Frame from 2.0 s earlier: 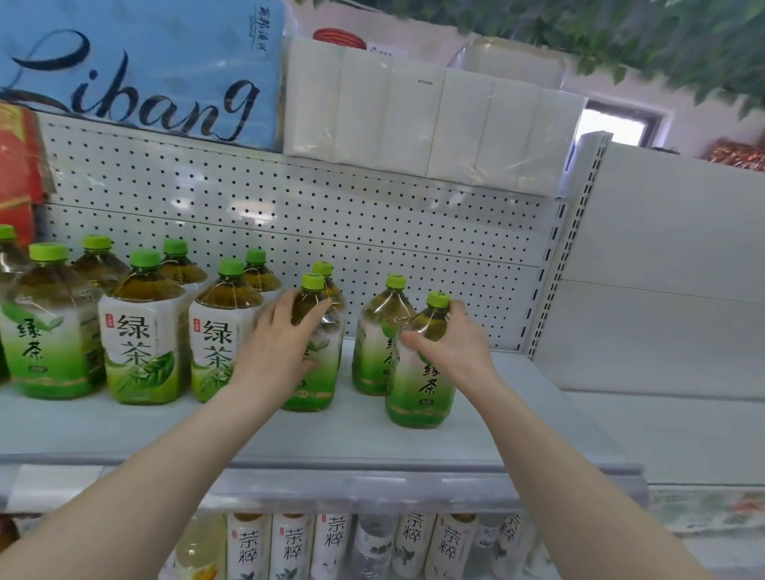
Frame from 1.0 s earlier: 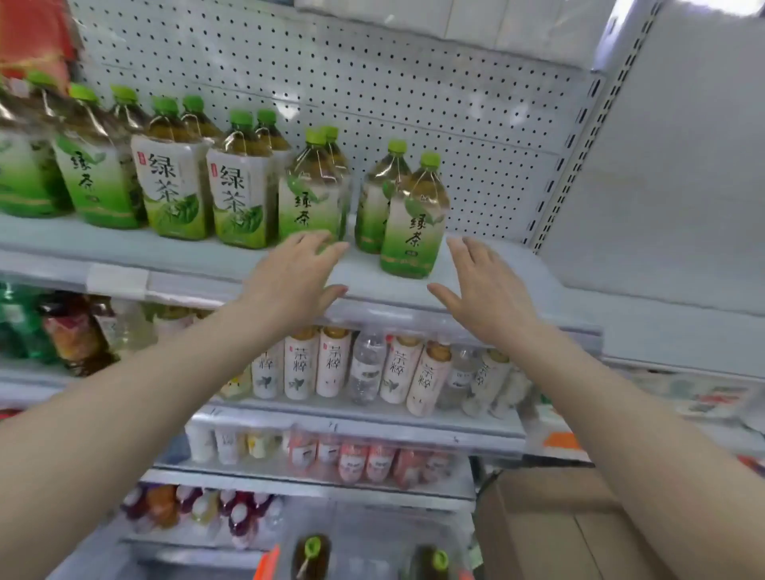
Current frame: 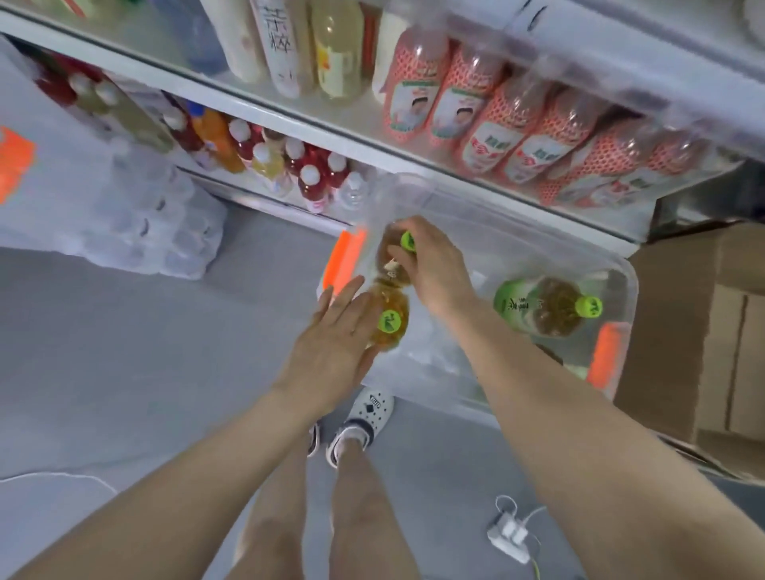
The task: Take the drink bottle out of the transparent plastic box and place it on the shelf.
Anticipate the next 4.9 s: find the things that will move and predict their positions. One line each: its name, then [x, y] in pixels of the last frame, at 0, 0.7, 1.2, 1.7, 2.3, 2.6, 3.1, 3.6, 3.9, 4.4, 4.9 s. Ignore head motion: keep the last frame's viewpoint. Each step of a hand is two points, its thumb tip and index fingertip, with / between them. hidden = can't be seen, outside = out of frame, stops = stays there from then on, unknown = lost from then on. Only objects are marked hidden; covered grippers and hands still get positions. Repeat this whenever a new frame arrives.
green tea bottle with green label: [398, 255] [490, 228] [291, 248] [324, 232] hidden hidden hidden hidden hidden hidden hidden
green tea bottle with green label: [386, 316] [386, 316] [376, 324] [438, 327] hidden hidden hidden hidden hidden hidden hidden
left hand: [375, 344]/[374, 306] [447, 291]/[435, 185] [323, 270]/[277, 201] [359, 249]/[308, 182] unknown
right hand: [393, 251]/[398, 231] [540, 178]/[536, 200] [403, 345]/[361, 289] [417, 326]/[467, 303] unknown

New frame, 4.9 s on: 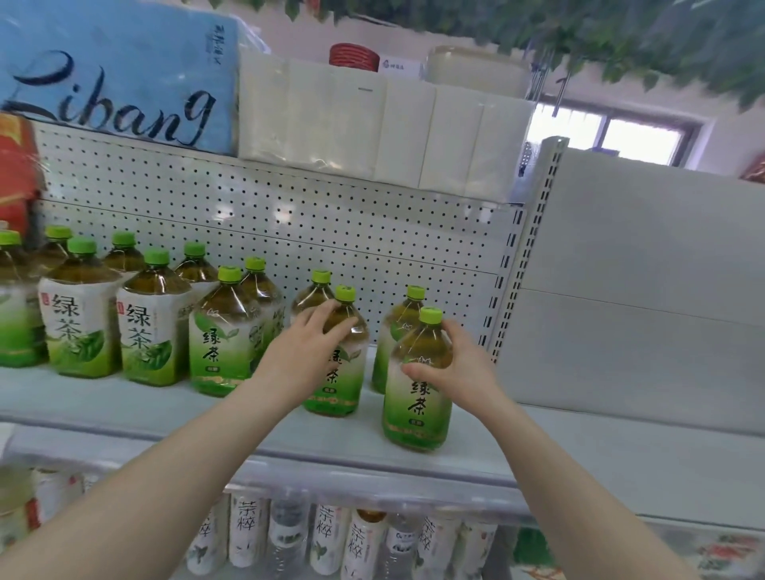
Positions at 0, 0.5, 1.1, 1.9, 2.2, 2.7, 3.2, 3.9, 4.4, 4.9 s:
green tea bottle with green label: [420, 383] [423, 370] [428, 365] stops
green tea bottle with green label: outside outside outside outside outside outside outside outside outside [508, 538]
green tea bottle with green label: outside outside outside outside outside outside outside outside outside [353, 504]
left hand: [339, 362]/[352, 312] [305, 372]/[345, 322] [310, 433]/[325, 380] outside outside outside outside outside outside [371, 508]/[345, 401]
right hand: [402, 366]/[430, 320] [412, 358]/[440, 320] [411, 443]/[433, 394] outside outside outside outside outside outside [506, 533]/[534, 441]

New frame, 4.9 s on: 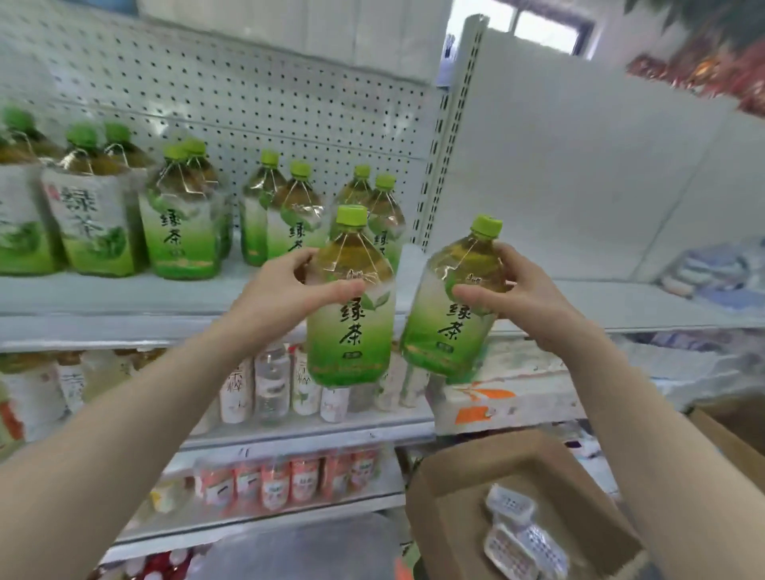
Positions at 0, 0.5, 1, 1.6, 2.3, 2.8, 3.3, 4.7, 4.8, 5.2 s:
green tea bottle with green label: [381, 225] [381, 225] [381, 225] [381, 225] [381, 225] [381, 225] [381, 225] [364, 236] [357, 236] [353, 234]
green tea bottle with green label: [455, 303] [444, 250] [419, 230] [416, 217] stops
green tea bottle with green label: [350, 301] [378, 227] [374, 221] [412, 236] [437, 246] [435, 244] [437, 243] stops
left hand: [371, 283]/[327, 242] [408, 197]/[355, 188] [385, 202]/[362, 187] [435, 204]/[408, 192] [376, 233]/[393, 186] [374, 233]/[390, 186] [373, 231]/[393, 183] [312, 230]/[283, 173] [307, 232]/[282, 172] [255, 220]/[255, 174]
right hand: [456, 293]/[468, 251] [439, 236]/[452, 207] [417, 220]/[431, 191] [422, 231]/[413, 203] [444, 242]/[446, 207] [423, 223]/[450, 208] [424, 220]/[449, 206] [343, 211]/[378, 194] [335, 212]/[371, 192] [349, 174]/[378, 176]

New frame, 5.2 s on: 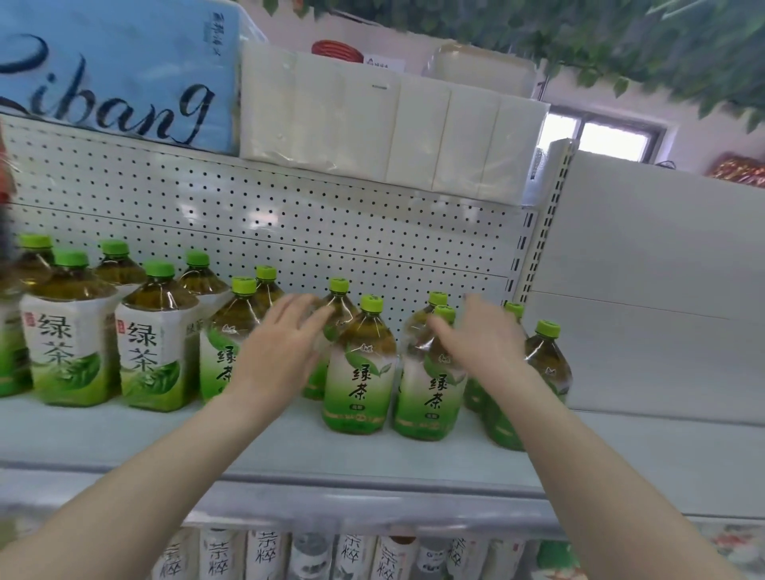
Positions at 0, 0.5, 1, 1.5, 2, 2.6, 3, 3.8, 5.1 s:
green tea bottle with green label: [361, 370] [356, 369] [322, 367] [327, 368] [327, 368] [334, 363] [341, 367] [350, 369] [350, 369]
green tea bottle with green label: [331, 337] [331, 337] [331, 337] [331, 337] [368, 339] [362, 334] stops
left hand: [317, 360]/[323, 309] [244, 363]/[248, 303] [243, 363]/[248, 305] [326, 338]/[319, 285] [328, 364]/[330, 303] [277, 334]/[262, 279] [263, 361]/[256, 286] [402, 363]/[416, 307] [353, 355]/[366, 305]
right hand: [428, 312]/[461, 311] [331, 337]/[375, 325] [295, 336]/[340, 309] [330, 276]/[338, 258] [355, 294]/[361, 284] [326, 285]/[355, 280] [314, 348]/[357, 295] [508, 328]/[529, 283] [432, 296]/[445, 265]

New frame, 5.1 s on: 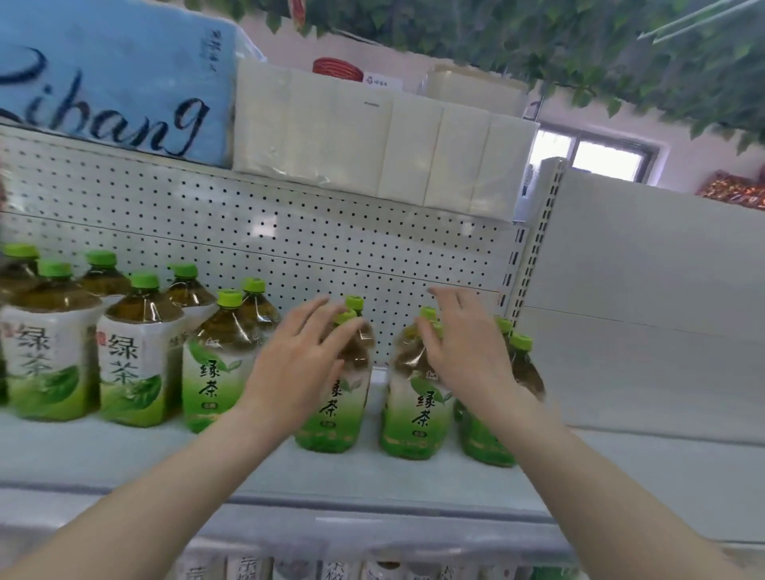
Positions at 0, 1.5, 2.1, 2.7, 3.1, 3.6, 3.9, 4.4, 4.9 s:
green tea bottle with green label: [220, 365] [220, 365] [220, 365] [218, 368] [228, 368] [238, 363] stops
left hand: [337, 371]/[352, 320] [239, 366]/[240, 280] [200, 383]/[219, 296] [145, 347]/[147, 274] [144, 346]/[148, 271] [49, 328]/[33, 251] [48, 329]/[34, 251] [30, 324]/[26, 245] outside
right hand: [418, 312]/[432, 280] [331, 285]/[365, 281] [292, 342]/[332, 285] [181, 343]/[231, 283] [185, 342]/[237, 281] [78, 320]/[151, 266] [101, 327]/[155, 266] [87, 300]/[160, 263] outside/[56, 251]

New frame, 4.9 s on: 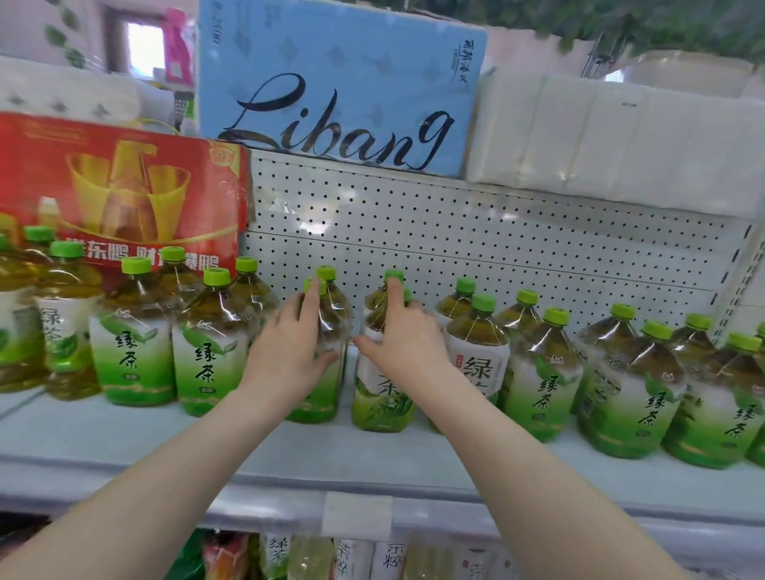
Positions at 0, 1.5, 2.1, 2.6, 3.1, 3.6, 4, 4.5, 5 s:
green tea bottle with green label: [213, 347] [213, 347] [213, 347] [204, 350] [206, 348] [179, 335] stops
green tea bottle with green label: [135, 336] [135, 336] [135, 336] [135, 336] [135, 336] [135, 336] [121, 334] [113, 334] [103, 334]
left hand: [343, 349]/[313, 271] [264, 334]/[262, 276] [231, 347]/[194, 277] [161, 330]/[111, 251] [153, 337]/[110, 249] [90, 330]/[89, 259] [67, 323]/[48, 249] [38, 327]/[35, 254] outside
right hand: [358, 333]/[392, 276] [421, 296]/[424, 276] [269, 325]/[318, 271] [151, 311]/[225, 254] [169, 319]/[233, 258] [156, 291]/[210, 245] [73, 316]/[144, 248] [69, 307]/[149, 246] [19, 287]/[79, 226]

